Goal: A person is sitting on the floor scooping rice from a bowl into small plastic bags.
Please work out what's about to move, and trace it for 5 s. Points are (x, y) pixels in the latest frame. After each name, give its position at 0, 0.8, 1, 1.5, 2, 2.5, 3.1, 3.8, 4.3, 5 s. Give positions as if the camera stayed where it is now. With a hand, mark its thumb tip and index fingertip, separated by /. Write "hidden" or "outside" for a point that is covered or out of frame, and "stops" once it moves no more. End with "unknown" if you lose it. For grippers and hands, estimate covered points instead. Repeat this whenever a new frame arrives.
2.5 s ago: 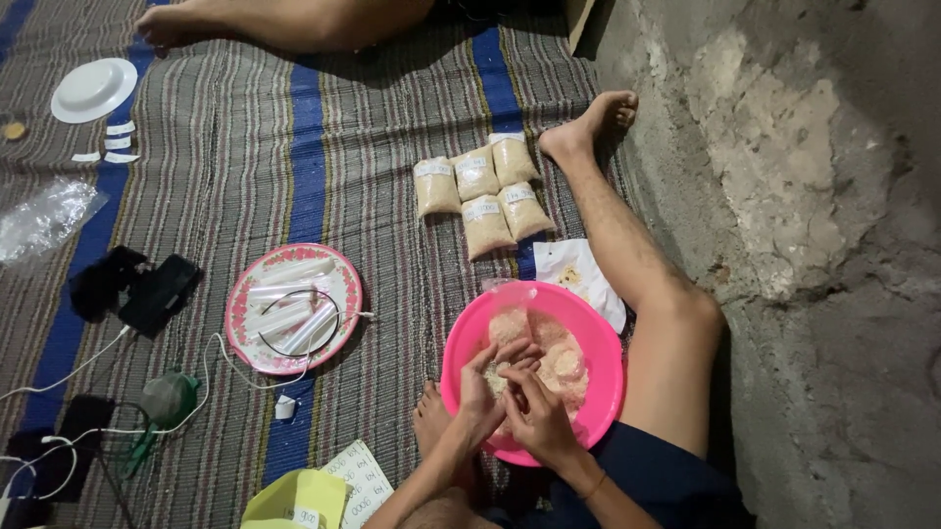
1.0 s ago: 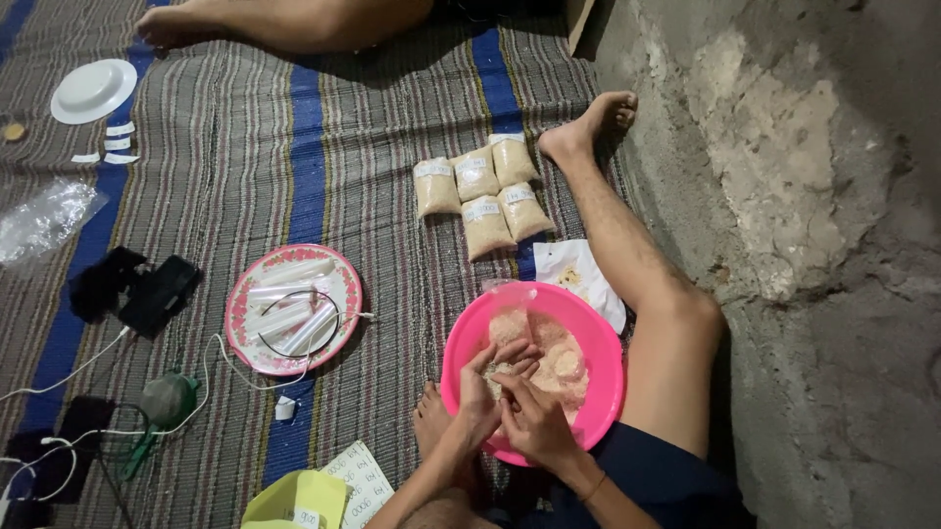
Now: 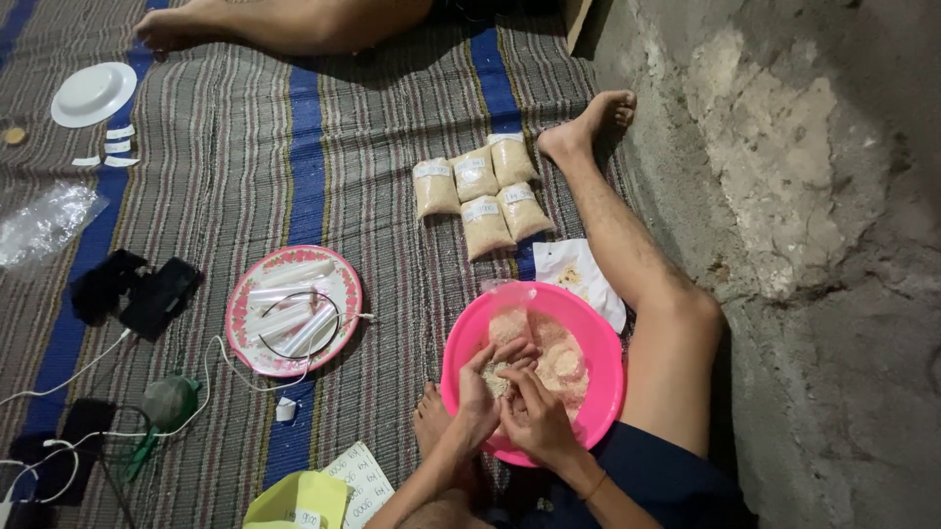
left hand: (492, 346)/(521, 343) (491, 347)/(520, 344) (491, 347)/(519, 344) (491, 346)/(522, 343) (492, 346)/(522, 343) (492, 346)/(522, 344) (484, 333)/(517, 329) (475, 330)/(525, 325) (481, 336)/(539, 335) (481, 337)/(529, 331)
right hand: (508, 403)/(497, 372) (507, 400)/(498, 373) (506, 402)/(497, 378) (503, 407)/(490, 369) (496, 411)/(486, 380) (493, 415)/(484, 386) (535, 377)/(516, 355) (521, 378)/(503, 353) (515, 387)/(507, 354) (519, 385)/(510, 358)

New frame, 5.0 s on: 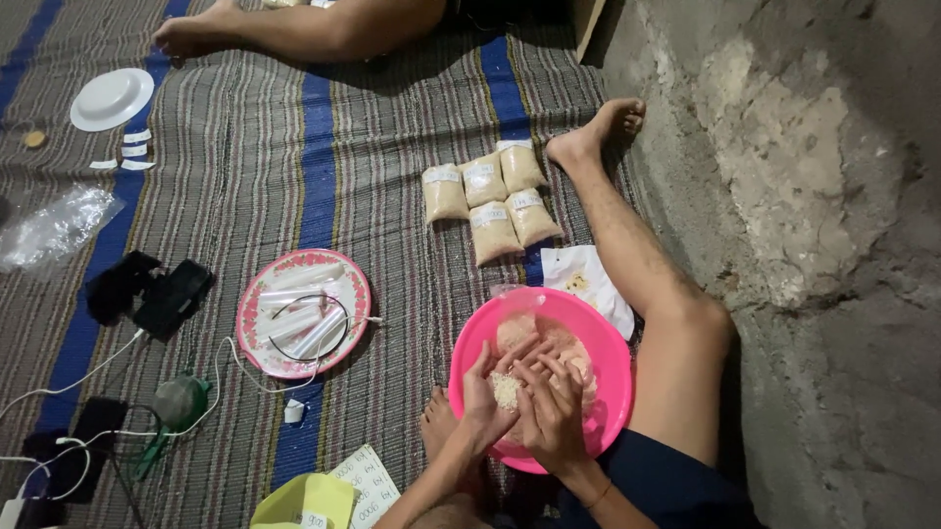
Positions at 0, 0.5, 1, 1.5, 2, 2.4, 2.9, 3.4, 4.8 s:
left hand: (486, 342)/(535, 337) (508, 352)/(541, 345) (495, 346)/(519, 346) (488, 348)/(523, 332) (478, 345)/(528, 333) stops
right hand: (525, 391)/(515, 363) (548, 385)/(538, 362) (514, 403)/(507, 379) (496, 413)/(486, 390) (496, 412)/(489, 392) (496, 412)/(487, 390) (501, 410)/(491, 390) (536, 391)/(526, 360) (514, 400)/(504, 371)

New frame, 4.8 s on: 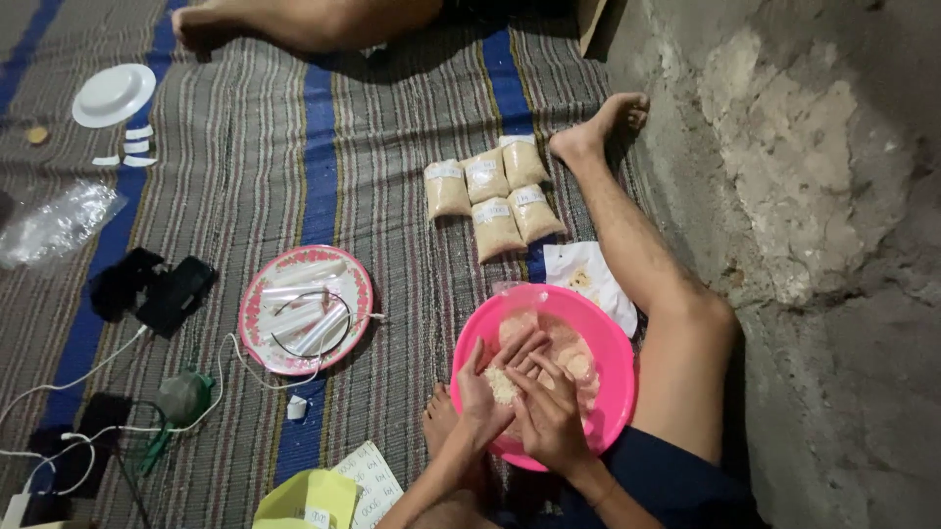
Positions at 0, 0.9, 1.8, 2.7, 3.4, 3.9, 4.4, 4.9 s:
left hand: (480, 339)/(531, 329) (483, 338)/(532, 330) (537, 335)/(559, 357) (526, 404)/(529, 394) (528, 413)/(530, 388) (521, 401)/(527, 404) (523, 393)/(516, 392) (528, 357)/(533, 391)
right hand: (519, 399)/(509, 369) (518, 402)/(512, 366) (602, 391)/(589, 375) (540, 430)/(535, 426) (551, 435)/(548, 396) (546, 440)/(550, 440) (542, 441)/(540, 434) (529, 404)/(540, 424)

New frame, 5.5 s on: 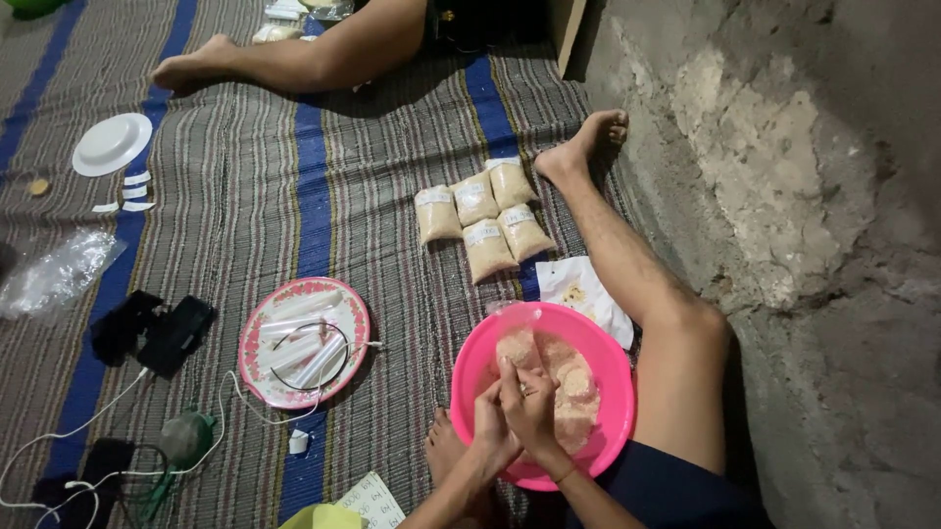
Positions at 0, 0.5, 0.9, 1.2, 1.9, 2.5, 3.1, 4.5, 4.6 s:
left hand: (498, 395)/(535, 393) (463, 456)/(492, 453) (509, 436)/(537, 431) (509, 412)/(535, 406) (496, 379)/(522, 374) (493, 376)/(519, 372) (495, 374)/(521, 372) (488, 373)/(515, 373) (487, 371)/(524, 369)
right hand: (474, 389)/(487, 413) (471, 386)/(482, 404) (469, 384)/(478, 399) (478, 389)/(486, 402) (516, 429)/(522, 437) (531, 440)/(535, 441) (531, 435)/(533, 431) (508, 441)/(507, 400) (509, 441)/(507, 403)

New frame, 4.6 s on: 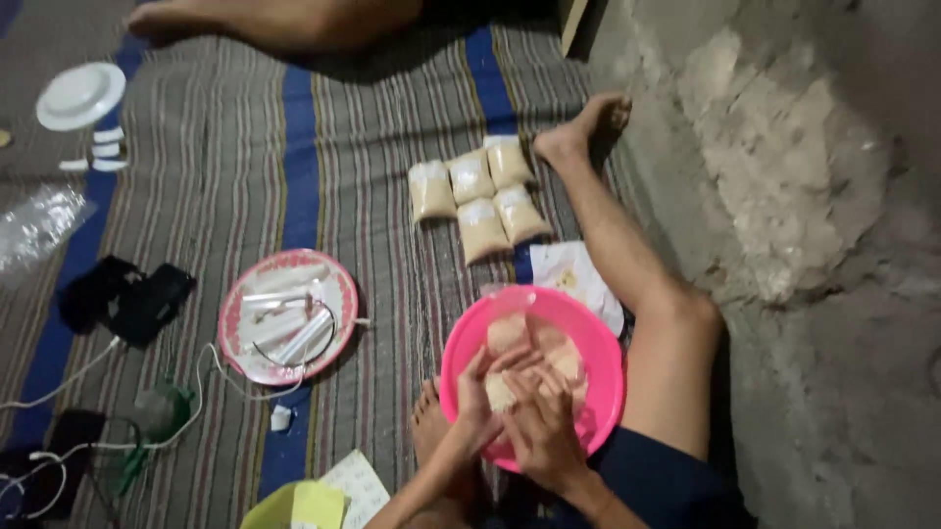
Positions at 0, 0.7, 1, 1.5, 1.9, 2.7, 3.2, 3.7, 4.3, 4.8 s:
handful of white rice: (498, 391) (505, 403) (505, 405) (507, 407) (506, 414) (507, 411) (507, 410) (505, 398) stops
left hand: (483, 349)/(520, 348) (499, 358)/(543, 364) (498, 359)/(539, 370) (499, 362)/(531, 373) (500, 363)/(540, 375) (496, 361)/(518, 370) (496, 360)/(515, 371) (489, 347)/(527, 351) (481, 339)/(539, 348) (471, 336)/(529, 341)
right hand: (503, 417)/(503, 380) (509, 423)/(506, 383) (510, 429)/(506, 391) (508, 431)/(505, 393) (504, 436)/(499, 395) (508, 436)/(506, 399) (507, 432)/(504, 393) (541, 413)/(520, 369) (507, 412)/(494, 370) (523, 401)/(506, 373)

